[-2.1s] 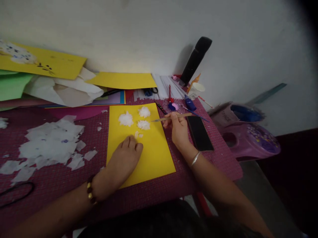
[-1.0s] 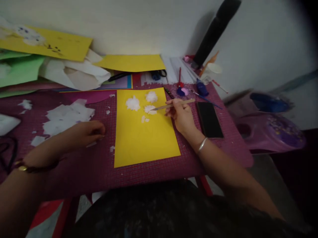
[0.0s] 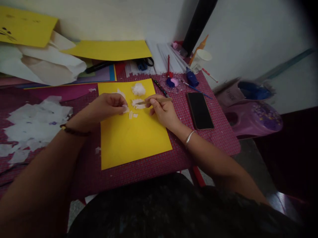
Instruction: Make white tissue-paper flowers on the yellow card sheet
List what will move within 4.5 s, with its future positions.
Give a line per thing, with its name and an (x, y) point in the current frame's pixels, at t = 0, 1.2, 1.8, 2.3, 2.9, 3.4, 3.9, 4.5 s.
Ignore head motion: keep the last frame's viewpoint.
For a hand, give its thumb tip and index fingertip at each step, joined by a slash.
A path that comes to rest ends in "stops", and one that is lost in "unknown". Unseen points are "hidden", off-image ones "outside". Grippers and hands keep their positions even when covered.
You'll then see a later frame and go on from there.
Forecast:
wooden-handled craft tool: (154, 101) (152, 101) (160, 99) (145, 116) (159, 99) (156, 102) (160, 99) (158, 98)
small white tissue piece: (130, 113) (129, 111) (136, 107) (136, 104) hidden hidden hidden hidden
small white tissue piece: hidden hidden hidden hidden hidden (76, 139) (74, 104) (125, 107)
left hand: (128, 110)/(125, 108) (128, 109)/(125, 108) (134, 106)/(131, 106) (132, 104)/(131, 104) (82, 89)/(82, 86) (73, 134)/(73, 135) (67, 104)/(74, 105) (125, 109)/(122, 108)
right hand: (149, 97)/(144, 104) (146, 97)/(142, 105) (154, 92)/(148, 101) (139, 115)/(136, 118) (158, 90)/(153, 100) (151, 95)/(150, 104) (153, 87)/(154, 101) (151, 88)/(152, 97)

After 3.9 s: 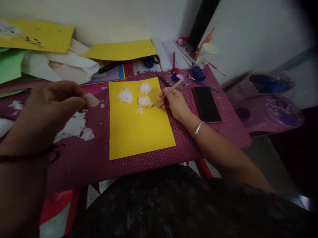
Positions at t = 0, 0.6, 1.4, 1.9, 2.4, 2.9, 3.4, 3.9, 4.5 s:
wooden-handled craft tool: (166, 93) (164, 93) (167, 94) (159, 104) (169, 95) stops
small white tissue piece: (91, 100) (134, 103) (146, 105) (143, 101) hidden hidden hidden hidden hidden
small white tissue scrap: (138, 110) (138, 110) (138, 110) (138, 110) (138, 110) (140, 116) (84, 142) hidden hidden
small white tissue piece: hidden hidden hidden hidden hidden hidden (89, 135) (88, 135) (77, 124)
left hand: (87, 99)/(91, 101) (134, 104)/(131, 104) (144, 104)/(143, 104) (135, 101)/(139, 101) (133, 99)/(136, 99) (135, 118)/(134, 120) (71, 144)/(77, 144) (92, 135)/(87, 141) (77, 125)/(75, 129)
right hand: (160, 82)/(161, 96) (157, 83)/(158, 93) (157, 84)/(159, 96) (149, 104)/(147, 108) (162, 89)/(157, 98) (163, 83)/(160, 96) (160, 88)/(160, 98) (160, 88)/(161, 97) (162, 85)/(160, 95)

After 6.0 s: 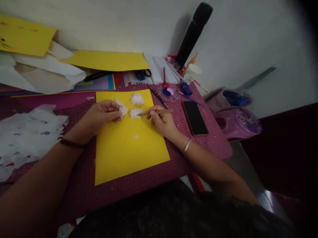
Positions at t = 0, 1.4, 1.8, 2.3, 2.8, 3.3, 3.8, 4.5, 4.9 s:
wooden-handled craft tool: (156, 113) (142, 133) (159, 117) (154, 115) (154, 116) (144, 124) (151, 116) (156, 110) (159, 109)
small white tissue piece: (123, 111) (134, 113) (136, 114) hidden hidden hidden hidden hidden hidden
small white tissue piece: hidden hidden hidden (62, 162) (66, 153) (130, 135) (135, 121) (121, 108) (121, 109)
left hand: (124, 114)/(119, 111) (130, 116)/(128, 116) (132, 116)/(129, 116) (47, 152)/(44, 157) (67, 153)/(70, 152) (133, 134)/(125, 131) (136, 121)/(130, 120) (124, 107)/(120, 106) (124, 109)/(116, 107)
right hand: (148, 110)/(146, 115) (139, 132)/(137, 134) (151, 115)/(145, 121) (150, 110)/(149, 117) (148, 110)/(149, 118) (136, 131)/(141, 127) (142, 120)/(142, 118) (148, 106)/(148, 112) (150, 104)/(150, 111)

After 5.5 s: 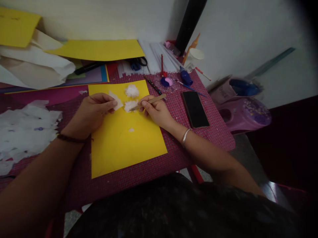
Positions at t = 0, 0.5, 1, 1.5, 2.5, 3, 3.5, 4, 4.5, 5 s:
wooden-handled craft tool: (148, 102) (149, 101) (152, 103) (145, 110) (154, 105) (152, 106) (152, 106) (153, 105) (151, 105) (155, 104)
small white tissue piece: (118, 104) (127, 112) (132, 109) (132, 107) hidden hidden hidden hidden hidden hidden
small white tissue piece: hidden hidden hidden hidden hidden (50, 147) (9, 138) (116, 102) (123, 113) (133, 109)
left hand: (117, 104)/(113, 103) (125, 113)/(123, 113) (131, 112)/(128, 112) (131, 109)/(127, 111) (29, 100)/(25, 110) (46, 149)/(49, 150) (16, 143)/outside (117, 101)/(114, 100) (124, 113)/(121, 111) (131, 110)/(129, 111)
right hand: (138, 100)/(138, 106) (139, 96)/(138, 103) (143, 99)/(141, 108) (136, 110)/(135, 114) (145, 99)/(148, 107) (141, 102)/(146, 110) (142, 101)/(144, 110) (142, 101)/(144, 109) (141, 100)/(141, 108) (146, 97)/(145, 106)

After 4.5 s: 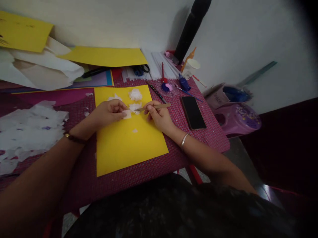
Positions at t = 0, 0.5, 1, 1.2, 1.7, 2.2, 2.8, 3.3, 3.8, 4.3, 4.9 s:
wooden-handled craft tool: (154, 108) (158, 106) (149, 114) (143, 123) (159, 105) (153, 109) (154, 108) (152, 112) (152, 109) (152, 111) (145, 120)
small white tissue piece: (127, 114) (136, 111) (136, 109) (134, 108) (134, 109) hidden hidden hidden hidden hidden hidden
small white tissue piece: hidden hidden hidden hidden hidden hidden (48, 109) (124, 104) (129, 117) (134, 112) (135, 110)
left hand: (129, 115)/(125, 112) (134, 112)/(132, 113) (132, 109)/(132, 111) (130, 105)/(128, 107) (130, 107)/(130, 109) (67, 119)/(61, 116) (44, 113)/(46, 115) (122, 105)/(120, 99) (129, 115)/(128, 116) (131, 110)/(130, 110) (130, 109)/(130, 109)
right hand: (145, 103)/(145, 110) (151, 100)/(149, 109) (141, 113)/(139, 117) (140, 125)/(137, 127) (155, 99)/(151, 110) (144, 101)/(146, 112) (146, 101)/(146, 112) (142, 111)/(142, 115) (144, 107)/(141, 110) (143, 109)/(143, 116) (141, 120)/(136, 123)

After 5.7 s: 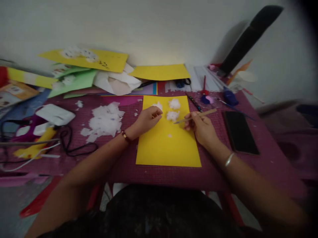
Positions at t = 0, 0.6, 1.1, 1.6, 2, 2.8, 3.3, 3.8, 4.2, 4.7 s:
wooden-handled craft tool: (195, 117) (191, 118) (194, 113) (191, 117) (195, 115) (181, 123) (199, 115) (191, 117) (192, 117) (193, 114)
small white tissue piece: hidden (119, 113) (132, 104) (162, 114) (170, 120) (171, 115) (170, 115) hidden hidden hidden
left hand: (158, 116)/(159, 117) (119, 116)/(121, 112) (133, 102)/(131, 102) (163, 113)/(160, 111) (169, 120)/(167, 120) (167, 113)/(166, 113) (165, 112)/(164, 112) (123, 118)/(124, 119) (115, 111)/(111, 111) (113, 107)/(108, 110)
right hand: (189, 109)/(185, 118) (184, 112)/(182, 120) (187, 107)/(185, 116) (179, 114)/(179, 119) (188, 109)/(184, 116) (176, 123)/(172, 125) (192, 109)/(186, 116) (184, 113)/(182, 121) (185, 112)/(183, 120) (185, 107)/(185, 116)

